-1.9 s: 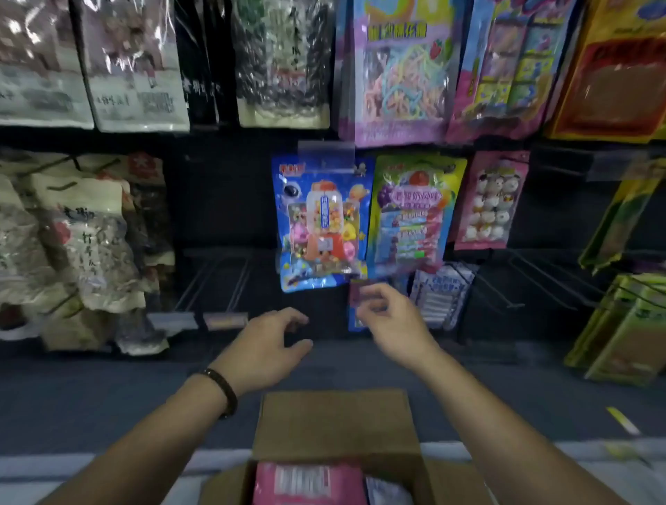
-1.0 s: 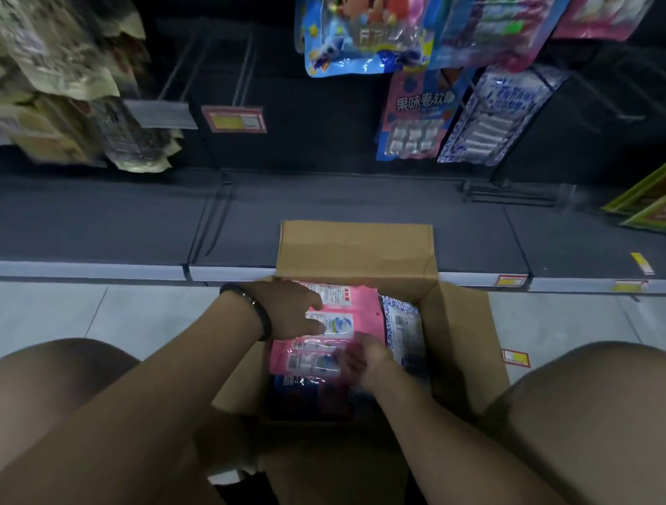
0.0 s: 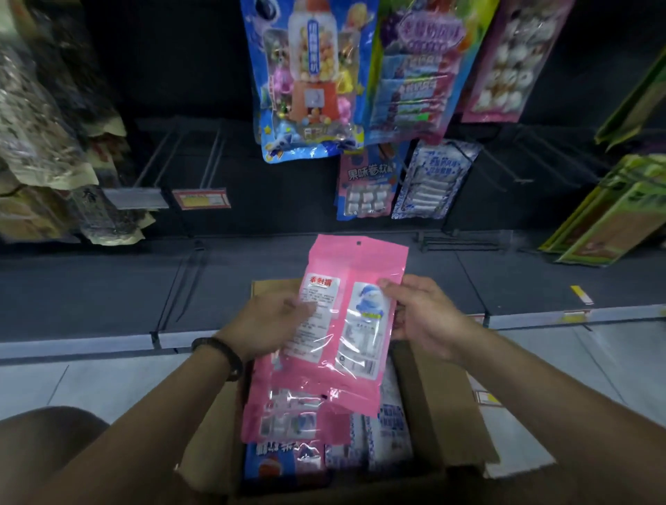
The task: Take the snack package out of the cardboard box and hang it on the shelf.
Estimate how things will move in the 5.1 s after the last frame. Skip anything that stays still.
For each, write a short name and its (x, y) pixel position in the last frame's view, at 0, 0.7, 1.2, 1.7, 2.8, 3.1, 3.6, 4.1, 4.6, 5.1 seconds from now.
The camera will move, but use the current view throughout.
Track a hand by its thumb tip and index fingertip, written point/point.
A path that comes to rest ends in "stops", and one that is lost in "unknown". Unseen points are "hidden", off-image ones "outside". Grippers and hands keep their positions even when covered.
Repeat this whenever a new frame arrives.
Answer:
pink snowman marshmallow package: (341, 323) (337, 266) (407, 197) (529, 146) (546, 114) (536, 87) (550, 78) (560, 66) stops
pink snowman marshmallow package: hidden (311, 373) (311, 373) (311, 373) (311, 373) (311, 373) (311, 373) (311, 373) (311, 373) (296, 367)
left hand: (316, 304)/(312, 319) (338, 273)/(339, 248) (390, 178)/(393, 160) (561, 60)/(559, 74) (607, 3)/(602, 42) outside/(557, 37) (581, 3)/(551, 51) (452, 156)/(413, 191) (297, 339)/(265, 353) (295, 366)/(257, 375)
right hand: (379, 284)/(369, 291) (361, 275)/(359, 253) (443, 219)/(474, 150) (584, 131)/(630, 81) (631, 89)/outside (598, 81)/(630, 49) (569, 97)/(591, 62) (484, 187)/(481, 171) (343, 366)/(339, 373) (328, 384)/(331, 391)

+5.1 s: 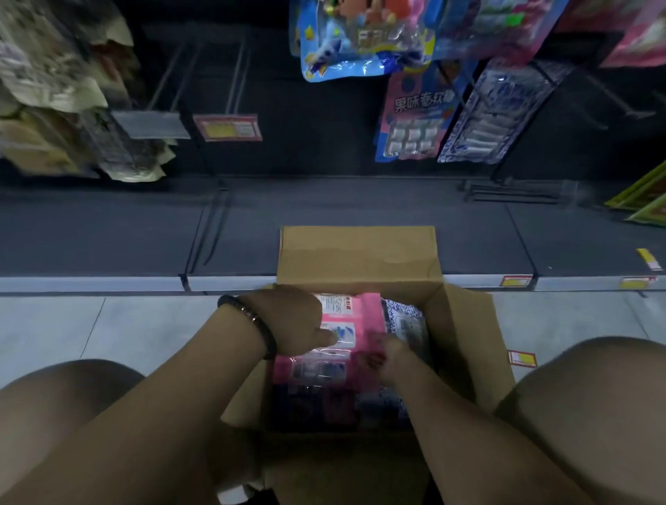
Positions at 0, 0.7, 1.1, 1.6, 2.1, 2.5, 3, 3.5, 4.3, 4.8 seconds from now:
pink snowman marshmallow package: (331, 323) (338, 309) (384, 296) (428, 205) (429, 183) (499, 173) outside outside outside outside
left hand: (336, 327)/(295, 333) (306, 307)/(281, 318) (357, 252)/(357, 254) (414, 226)/(371, 185) (388, 192)/(405, 174) (442, 142)/(460, 127) outside outside outside outside
right hand: (360, 339)/(362, 345) (361, 318)/(359, 315) (427, 220)/(409, 220) (463, 187)/(460, 179) (446, 208)/(433, 186) (522, 192)/(565, 104) outside outside outside outside

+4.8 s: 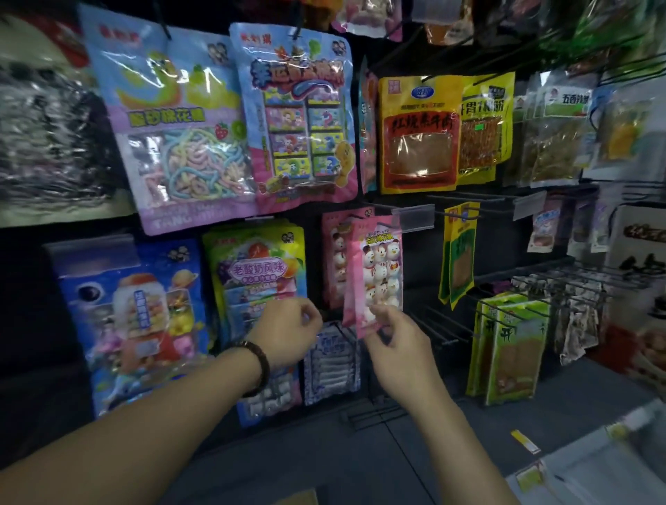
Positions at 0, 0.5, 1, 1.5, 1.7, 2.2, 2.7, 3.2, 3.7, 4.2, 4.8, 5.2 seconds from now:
pink snowman marshmallow package: outside outside outside outside outside outside outside outside outside (258, 410) (379, 325) (389, 299)
left hand: (318, 315)/(319, 329) outside outside outside outside outside outside outside outside (178, 382)/(192, 373) (352, 255)/(357, 272) (372, 228)/(369, 260)
right hand: (368, 329)/(366, 306) outside outside outside outside outside outside outside outside (266, 396)/(254, 341) (404, 291)/(414, 266) (417, 279)/(431, 249)

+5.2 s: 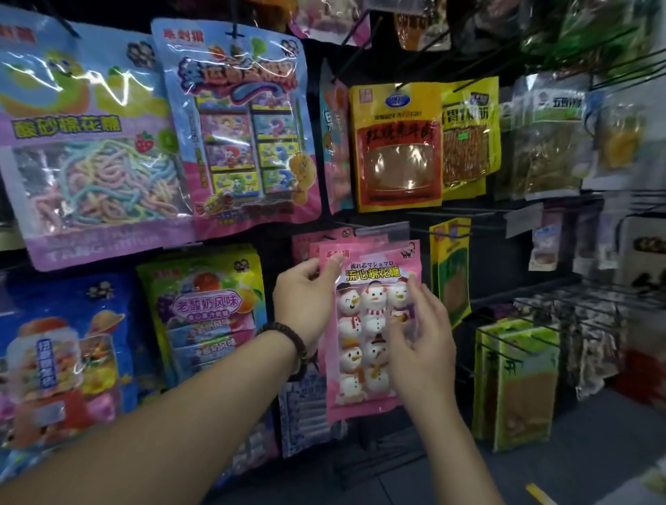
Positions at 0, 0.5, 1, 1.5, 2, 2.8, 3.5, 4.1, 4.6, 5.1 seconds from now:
pink snowman marshmallow package: (373, 330) (376, 320) (354, 312) (366, 305) (352, 321) stops
left hand: (336, 251)/(335, 290) (342, 246)/(348, 270) (327, 247)/(329, 279) (295, 295)/(297, 312) outside outside outside outside outside outside
right hand: (392, 313)/(408, 275) (380, 311)/(398, 270) (360, 320)/(375, 278) (337, 347)/(342, 309) outside outside outside outside outside outside

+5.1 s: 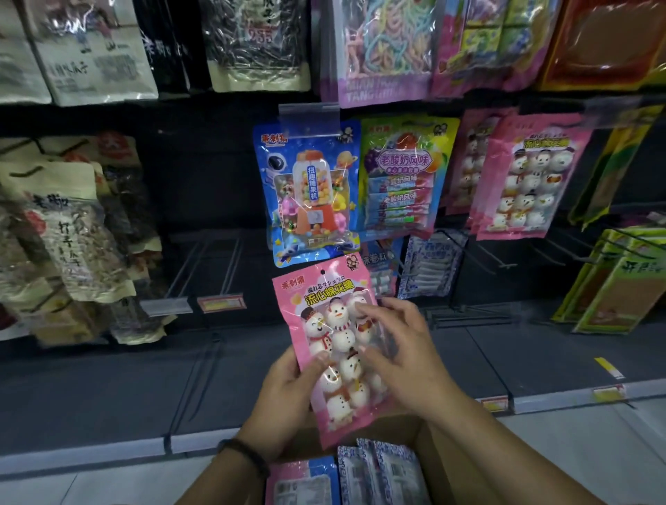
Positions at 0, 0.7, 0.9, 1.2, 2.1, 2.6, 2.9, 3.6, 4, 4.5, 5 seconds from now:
pink snowman marshmallow package: (337, 347) (438, 271) (478, 248) (524, 237) (532, 194) (519, 185) (526, 200) stops
blue-and-white patterned candy package: (402, 476) (402, 476) (402, 476) (402, 476) (402, 476) (402, 476) (402, 476) (402, 476) (405, 500) (409, 484) (393, 481)
left hand: (323, 353)/(330, 341) (410, 226)/(420, 235) (459, 192)/(467, 200) (521, 160)/(518, 184) (532, 130)/(535, 155) (512, 134)/(513, 144) (500, 220)/(502, 224) (343, 465)/(335, 464) (332, 502)/(327, 482) (338, 487)/(334, 475) (326, 480)/(319, 470)
right hand: (360, 347)/(354, 308) (473, 270)/(482, 225) (513, 235)/(532, 200) (566, 210)/(588, 184) (568, 184)/(594, 154) (541, 201)/(555, 177) (521, 239)/(525, 220) outside/(419, 493) outside/(412, 493) outside/(418, 489) (404, 468)/(403, 463)

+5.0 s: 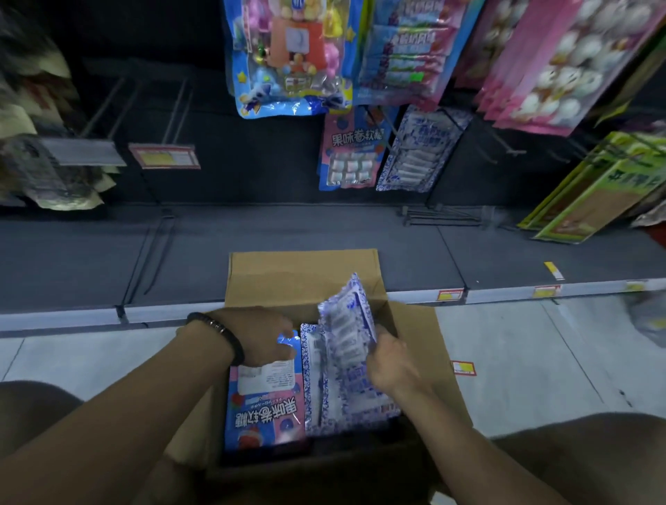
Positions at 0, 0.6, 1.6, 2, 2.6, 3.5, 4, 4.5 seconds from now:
blue-and-white patterned candy package: (356, 352) (336, 260) (355, 267) (422, 257) (483, 210) (475, 189) (467, 173) (469, 171)
left hand: (293, 350)/(286, 341) (308, 257)/(293, 244) (306, 236)/(309, 251) (370, 193)/(374, 208) (472, 157)/(461, 175) (450, 148)/(432, 155) (443, 132)/(416, 142) (399, 253)/(397, 259)
right hand: (367, 342)/(366, 338) (375, 243)/(358, 230) (405, 235)/(408, 243) (458, 187)/(455, 198) (515, 178)/(507, 191) (502, 163)/(499, 173) (478, 183)/(474, 190) (436, 224)/(437, 234)

